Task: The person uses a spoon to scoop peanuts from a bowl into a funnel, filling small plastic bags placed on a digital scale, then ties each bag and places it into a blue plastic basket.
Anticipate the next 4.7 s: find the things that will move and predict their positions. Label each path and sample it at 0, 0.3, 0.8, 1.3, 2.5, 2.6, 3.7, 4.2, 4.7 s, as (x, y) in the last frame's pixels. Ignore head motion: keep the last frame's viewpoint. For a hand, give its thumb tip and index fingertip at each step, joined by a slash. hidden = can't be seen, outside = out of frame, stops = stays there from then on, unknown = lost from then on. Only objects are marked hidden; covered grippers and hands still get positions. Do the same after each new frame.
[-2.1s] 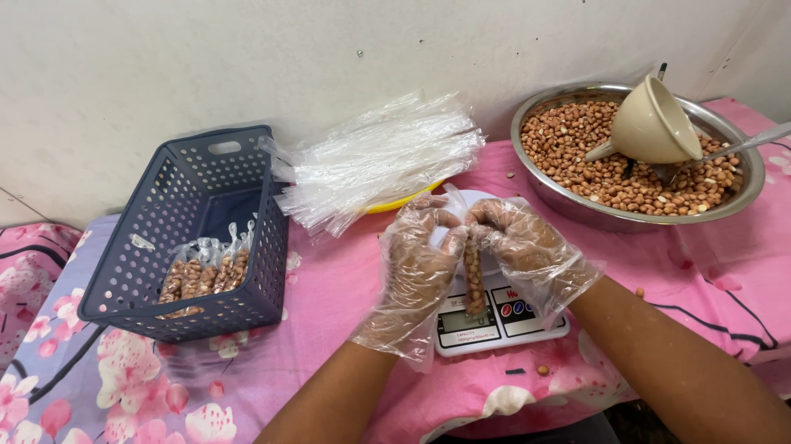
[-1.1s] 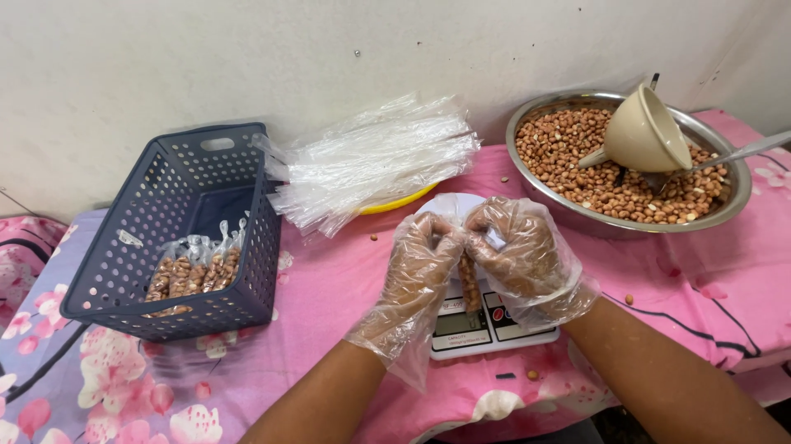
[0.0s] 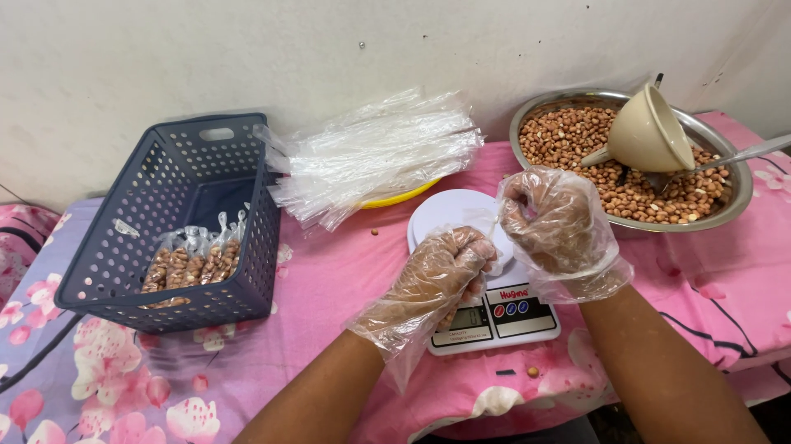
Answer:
small plastic peanut bag: (455, 302) (460, 283) (486, 237) (215, 125) hidden hidden hidden hidden hidden
small plastic peanut bag: hidden hidden hidden hidden hidden hidden hidden (429, 94) (450, 196)
left hand: (489, 247)/(491, 263) (476, 238)/(479, 251) (494, 244)/(495, 233) (217, 141)/(226, 117) (390, 194)/(403, 190) (424, 212)/(456, 209) (471, 249)/(482, 264) (472, 243)/(483, 263) (449, 216)/(437, 197)
right hand: (495, 191)/(496, 204) (499, 189)/(496, 201) (520, 170)/(520, 167) (510, 180)/(507, 174) (504, 182)/(498, 190) (505, 182)/(498, 186) (486, 103)/(456, 71) (484, 84)/(470, 89) (517, 185)/(490, 184)

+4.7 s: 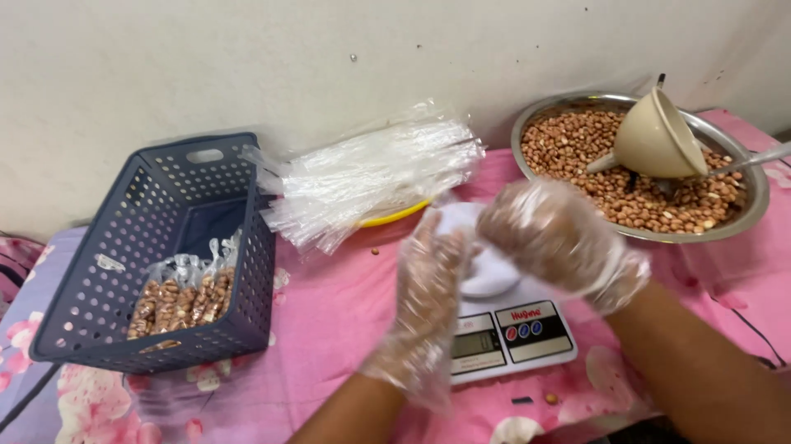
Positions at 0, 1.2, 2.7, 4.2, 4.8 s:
small plastic peanut bag: (455, 217) (504, 271) (457, 352) (487, 365) (487, 369)
beige plastic funnel: (655, 138) (655, 138) (568, 147) (480, 197) (477, 207)
metal spoon: (732, 166) (732, 166) (732, 166) (728, 166) (668, 153)
left hand: (454, 236)/(439, 212) (499, 261)/(506, 263) (499, 274)/(498, 275) (505, 273)/(502, 250) (477, 246)/(474, 255)
right hand: (527, 204)/(496, 203) (563, 176)/(547, 170) (642, 140)/(632, 153) outside (717, 127)/(708, 138)

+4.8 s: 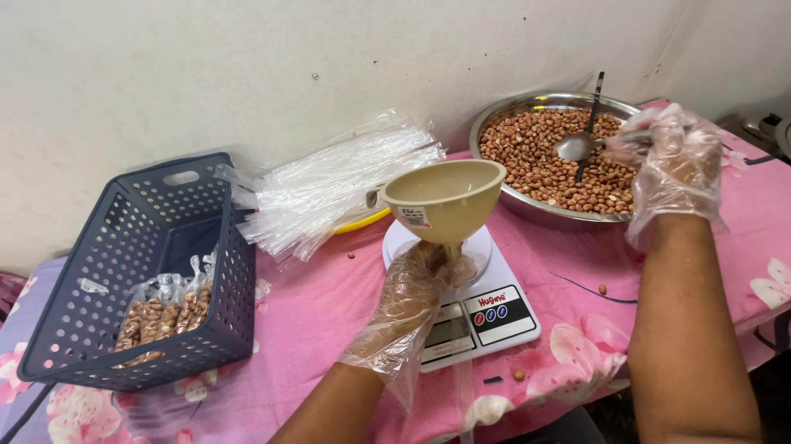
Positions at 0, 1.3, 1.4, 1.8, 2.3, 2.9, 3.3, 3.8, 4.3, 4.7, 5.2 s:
small plastic peanut bag: (462, 352) (468, 362) (469, 363) (492, 358) (494, 361) (493, 363) (498, 370) (495, 363) (493, 370) stops
beige plastic funnel: (444, 203) (491, 221) (491, 213) (437, 187) (427, 190) (426, 188) (471, 207) (424, 182) (420, 184) (447, 187) (430, 182)
metal spoon: (612, 143) (560, 158) (569, 148) (525, 224) (537, 234) (515, 224) (637, 166) (539, 232) (536, 239) (540, 221) (535, 227)
left hand: (446, 239)/(444, 248) (489, 290)/(488, 265) (489, 278)/(488, 259) (456, 244)/(466, 235) (451, 243)/(458, 235) (449, 247)/(453, 235) (463, 253)/(449, 206) (449, 237)/(461, 231) (439, 232)/(456, 229) (461, 241)/(469, 234) (440, 235)/(465, 233)
right hand: (650, 117)/(643, 128) (643, 114)/(629, 129) (662, 104)/(635, 127) (553, 193)/(548, 180) (570, 163)/(554, 170) (560, 156)/(552, 169) (696, 112)/(672, 90) (573, 166)/(567, 176) (578, 168)/(566, 191) (589, 153)/(587, 166) (585, 159)/(573, 181)

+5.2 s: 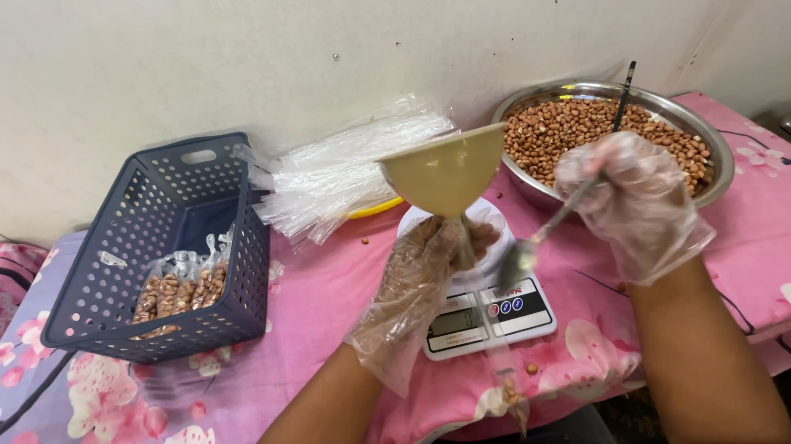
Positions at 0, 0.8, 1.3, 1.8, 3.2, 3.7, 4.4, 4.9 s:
beige plastic funnel: (445, 171) (442, 171) (496, 201) (435, 173) (469, 197) (497, 206) (426, 169) (431, 151)
metal spoon: (552, 222) (557, 196) (622, 117) (521, 215) (603, 140) (571, 149) (516, 212) (567, 224)
left hand: (452, 228)/(478, 226) (457, 233)/(467, 224) (478, 270)/(498, 269) (455, 230)/(462, 213) (478, 242)/(484, 220) (484, 257)/(491, 236) (446, 219)/(449, 224) (453, 217)/(459, 228)
right hand: (608, 153)/(595, 175) (634, 121)/(622, 150) (712, 102)/(710, 113) (581, 160)/(567, 166) (659, 123)/(658, 127) (651, 126)/(637, 123) (581, 170)/(581, 170) (615, 134)/(632, 159)

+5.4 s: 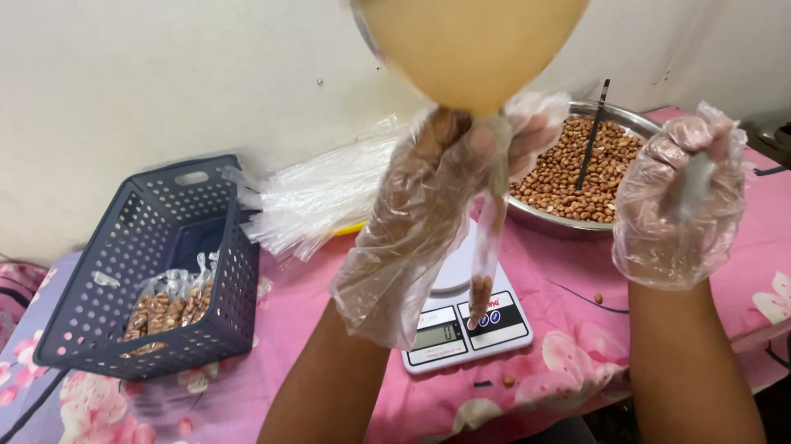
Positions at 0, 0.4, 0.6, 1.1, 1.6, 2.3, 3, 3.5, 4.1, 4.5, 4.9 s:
small plastic peanut bag: (481, 286) (460, 268) (453, 271) (444, 283) (446, 289) (437, 291) (429, 293) (420, 269) (439, 217) (437, 241) (419, 245)
beige plastic funnel: (472, 43) (509, 62) (443, 57) (440, 58) (460, 65) (493, 94) (589, 109) (574, 154) stops
metal spoon: (695, 183) (558, 174) (605, 139) (702, 201) (623, 119) (675, 165) stops
left hand: (488, 139)/(522, 104) (504, 133)/(507, 118) (457, 132)/(498, 109) (470, 126)/(496, 108) (477, 138)/(492, 117) (462, 168)/(485, 153) (491, 172)/(475, 186) (475, 136)/(473, 127) (428, 103)/(427, 100) (428, 110)/(429, 109) (446, 111)/(436, 128)
right hand: (723, 133)/(691, 158) (657, 136)/(649, 144) (695, 119)/(690, 131) (698, 104)/(706, 131) (739, 112)/(719, 120) (716, 102)/(707, 109) (624, 132)/(615, 134) (500, 213)/(496, 184) (469, 235)/(470, 220) (500, 254)/(482, 267) (552, 173)/(548, 176)

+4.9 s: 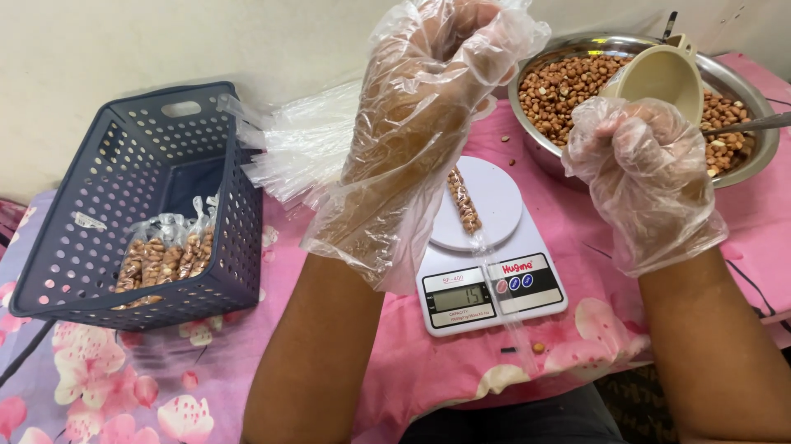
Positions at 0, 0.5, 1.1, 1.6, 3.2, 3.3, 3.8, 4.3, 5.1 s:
small plastic peanut bag: (467, 212) (471, 218) (489, 196) (510, 170) (542, 203) (545, 203) (554, 214) (537, 196) (543, 195)
left hand: (531, 24)/(507, 53) (465, 157)/(474, 156) (469, 195)/(474, 187) (512, 169)/(497, 176) (539, 180)/(522, 184) (533, 174)/(525, 174) (537, 223)/(536, 219) (530, 169)/(526, 163) (533, 145)/(532, 121)
right hand: (621, 127)/(613, 132) (466, 238)/(505, 231) (494, 195)/(501, 198) (521, 170)/(510, 172) (541, 142)/(558, 144) (538, 141)/(552, 143) (528, 157)/(543, 146) (526, 152)/(528, 140) (535, 148)/(541, 151)

